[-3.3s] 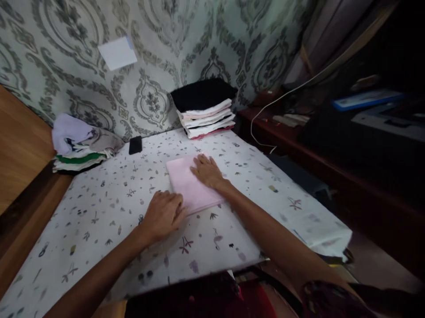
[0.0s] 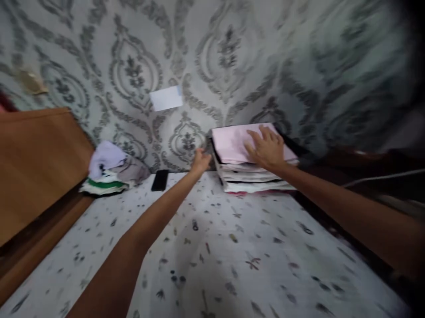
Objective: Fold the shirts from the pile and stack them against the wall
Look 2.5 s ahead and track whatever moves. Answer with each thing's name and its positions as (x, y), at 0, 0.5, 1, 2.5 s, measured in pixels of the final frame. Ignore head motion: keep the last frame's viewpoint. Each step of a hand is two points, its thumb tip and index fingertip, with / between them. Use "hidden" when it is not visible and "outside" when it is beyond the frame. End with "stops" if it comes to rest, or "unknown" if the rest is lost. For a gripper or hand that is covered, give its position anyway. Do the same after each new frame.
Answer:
lavender Adidas T-shirt: (106, 159) (105, 158) hidden (172, 257)
left hand: (207, 155)/(203, 151) (105, 170)/(103, 163) unknown
right hand: (252, 140)/(256, 129) (242, 153)/(241, 148) (188, 197)/(188, 185) unknown

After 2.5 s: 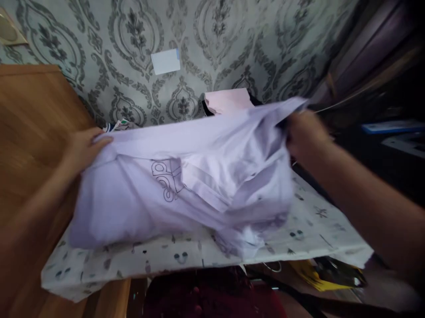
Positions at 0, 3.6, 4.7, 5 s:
lavender Adidas T-shirt: (189, 181) (173, 189) (181, 189) (187, 188)
left hand: (111, 140)/(109, 142) (115, 221)/(113, 214) (221, 150)/(225, 150) (226, 147)/(228, 148)

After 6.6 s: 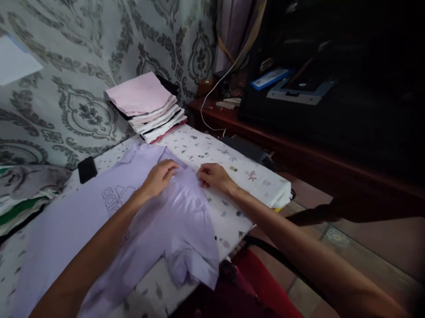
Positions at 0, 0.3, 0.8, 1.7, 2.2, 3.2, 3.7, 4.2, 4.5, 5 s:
lavender Adidas T-shirt: (120, 216) (112, 223) (108, 237) (104, 239) (120, 222) (116, 228) (122, 232) (111, 241) (105, 252) (106, 252)
left hand: (172, 170)/(178, 169) (188, 193)/(194, 187) (193, 291)/(184, 270) (197, 232)/(194, 207) (130, 161)/(130, 156) (118, 194)/(124, 192) (37, 226)/(55, 212) (21, 228)/(33, 221) (18, 261)/(35, 253) (17, 260)/(31, 252)
right hand: (201, 177)/(198, 178) (206, 224)/(201, 209) (210, 277)/(191, 275) (183, 185)/(176, 180) (142, 168)/(135, 168) (146, 144)/(143, 148) (144, 163)/(147, 160) (143, 158)/(146, 157) (149, 167)/(151, 166) (147, 172)/(147, 170)

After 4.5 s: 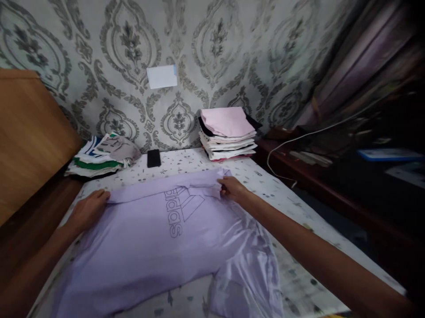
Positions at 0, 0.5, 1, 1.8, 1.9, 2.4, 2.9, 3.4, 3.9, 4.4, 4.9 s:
lavender Adidas T-shirt: (166, 234) (167, 234) (168, 235) (172, 225) (173, 226) (169, 232) (169, 232) (169, 232) (169, 232) (169, 232) (169, 228)
left hand: (102, 200)/(108, 201) (101, 199)/(105, 198) (105, 205)/(110, 203) (118, 203)/(120, 204) (118, 203)/(120, 203) (112, 209)/(115, 204) (110, 212)/(114, 205) (138, 203)/(140, 193) (117, 197)/(111, 189) (103, 193)/(103, 190) (102, 194)/(100, 194)
right hand: (214, 180)/(219, 180) (214, 184)/(216, 183) (227, 170)/(228, 173) (223, 164)/(225, 165) (225, 164)/(225, 165) (210, 199)/(203, 194) (208, 199)/(203, 196) (194, 184)/(192, 181) (194, 184)/(193, 176) stops

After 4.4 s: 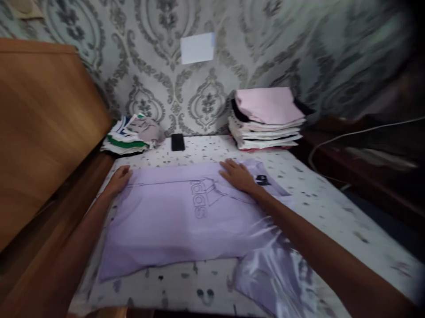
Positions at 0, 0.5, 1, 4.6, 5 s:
lavender Adidas T-shirt: (194, 212) (192, 211) (195, 212) (190, 196) (193, 193)
left hand: (131, 171)/(130, 168) (129, 171)/(127, 172) (147, 199)/(146, 183) (130, 194)/(127, 193) (226, 176)/(224, 174)
right hand: (219, 172)/(218, 164) (218, 172)/(217, 164) (218, 172)/(217, 165) (283, 206)/(282, 202) (307, 205)/(295, 198)

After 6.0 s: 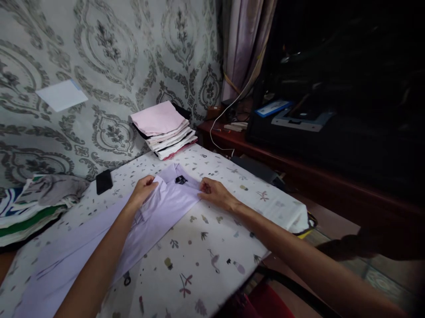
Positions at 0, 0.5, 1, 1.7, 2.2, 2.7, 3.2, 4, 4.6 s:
left hand: (159, 183)/(154, 185) (153, 181)/(150, 183) (150, 181)/(150, 182) (144, 195)/(142, 193) (165, 183)/(168, 182) (166, 183)/(168, 181) (172, 184)/(176, 178) (157, 219)/(159, 206) (33, 305)/(38, 299)
right hand: (200, 195)/(202, 192) (204, 194)/(199, 188) (204, 192)/(199, 187) (203, 191)/(198, 190) (203, 191)/(198, 189) (203, 191)/(199, 188) (212, 181)/(207, 178) (162, 190)/(155, 187) (152, 186)/(155, 183)

